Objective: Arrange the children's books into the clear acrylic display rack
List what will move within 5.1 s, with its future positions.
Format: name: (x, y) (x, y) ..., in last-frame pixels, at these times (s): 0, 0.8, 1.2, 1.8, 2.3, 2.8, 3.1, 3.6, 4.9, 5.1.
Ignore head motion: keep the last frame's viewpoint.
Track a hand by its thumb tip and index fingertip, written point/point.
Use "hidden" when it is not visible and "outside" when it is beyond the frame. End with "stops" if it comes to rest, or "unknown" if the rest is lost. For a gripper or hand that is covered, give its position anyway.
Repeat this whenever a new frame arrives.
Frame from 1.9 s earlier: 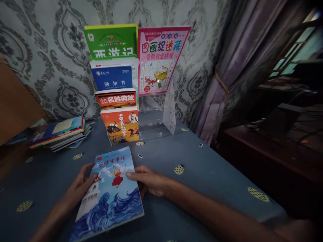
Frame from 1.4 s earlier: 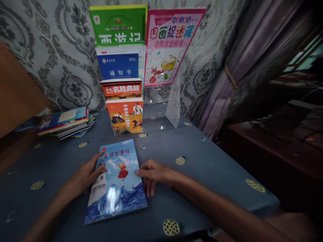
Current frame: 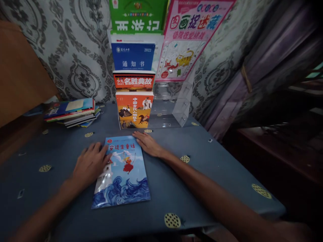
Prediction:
left hand: (109, 154)/(109, 148) (144, 199)/(156, 189) (123, 154)/(131, 149) (112, 142)/(117, 137) (112, 142)/(117, 137) (112, 142)/(117, 137) (112, 142)/(117, 137) (113, 142)/(117, 137) (112, 145)/(113, 137) (117, 153)/(114, 136)
right hand: (136, 140)/(130, 135) (134, 138)/(131, 131) (131, 144)/(131, 134) (92, 185)/(97, 162) (91, 230)/(86, 199) (112, 225)/(108, 191) (115, 223)/(111, 190) (107, 192)/(106, 170) (129, 155)/(131, 143) (130, 154)/(131, 144)

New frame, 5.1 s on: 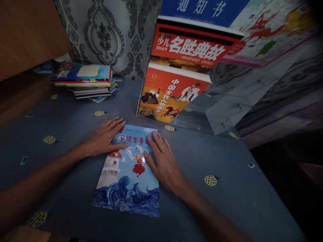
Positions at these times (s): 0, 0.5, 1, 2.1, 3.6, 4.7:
left hand: (127, 146)/(127, 122) (126, 139)/(128, 124) (119, 129)/(120, 125) (127, 134)/(129, 125) (120, 126)/(125, 120) unknown
right hand: (143, 152)/(146, 137) (143, 152)/(146, 138) (143, 152)/(145, 137) (151, 144)/(167, 124) (156, 145)/(155, 137) (153, 149)/(147, 142)

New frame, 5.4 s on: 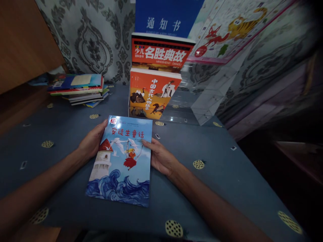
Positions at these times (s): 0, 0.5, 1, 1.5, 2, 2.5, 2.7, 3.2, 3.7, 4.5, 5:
left hand: (112, 120)/(117, 122) (114, 127)/(115, 122) (121, 142)/(124, 139) (119, 144)/(121, 143) (123, 144)/(127, 140) (130, 135)/(132, 129) (130, 133)/(132, 128) (129, 133)/(132, 128) (127, 132)/(132, 128) (128, 133)/(133, 128) (111, 123)/(113, 118)
right hand: (139, 140)/(136, 137) (140, 139)/(140, 139) (141, 134)/(134, 131) (110, 128)/(108, 125) (135, 133)/(131, 125) (137, 134)/(136, 124) (136, 142)/(137, 129) (128, 183)/(127, 160) (97, 190)/(100, 164) (120, 205)/(115, 178) (108, 155)/(110, 141)

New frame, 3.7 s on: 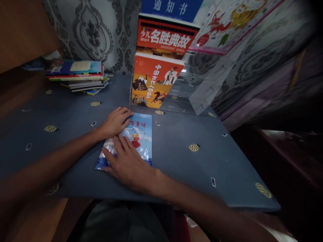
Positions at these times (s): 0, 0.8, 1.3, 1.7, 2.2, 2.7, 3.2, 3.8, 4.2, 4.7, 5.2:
left hand: (130, 119)/(134, 115) (131, 119)/(135, 115) (115, 109)/(117, 105) (117, 110)/(116, 104) (119, 112)/(117, 106) (120, 114)/(122, 113) (142, 121)/(145, 120) (140, 121)/(144, 120) (140, 121)/(143, 121) (140, 121)/(143, 121) (122, 120)/(121, 113)
right hand: (104, 168)/(105, 146) (126, 179)/(120, 158) (113, 138)/(113, 126) (110, 131)/(113, 120) (114, 132)/(120, 118) (139, 129)/(143, 120) (142, 133)/(143, 125) (158, 181)/(147, 174) (100, 199)/(95, 181) (133, 197)/(127, 176) (142, 160)/(141, 147)

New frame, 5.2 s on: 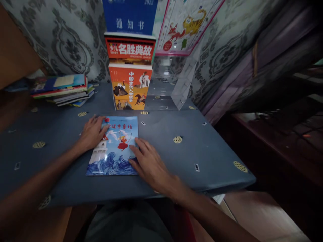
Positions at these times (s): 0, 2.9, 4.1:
light blue Andersen's fairy tales book: (115, 145) (125, 116) (128, 119)
right hand: (130, 158)/(128, 147) (144, 121)/(137, 118) (145, 122)/(137, 119)

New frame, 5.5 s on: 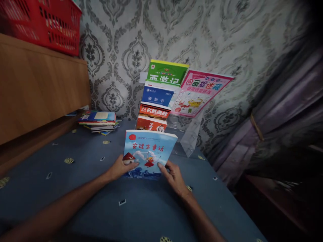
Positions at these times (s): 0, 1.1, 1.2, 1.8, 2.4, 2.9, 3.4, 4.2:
light blue Andersen's fairy tales book: (146, 155) (150, 155) (149, 154) (200, 131) (226, 76) (214, 79) (206, 85) (205, 92)
right hand: (158, 163)/(152, 162) (165, 163)/(160, 158) (166, 162)/(162, 158) (218, 142)/(209, 134) (239, 92)/(242, 85) (222, 91)/(225, 83) (216, 94)/(217, 86) (214, 98)/(214, 93)

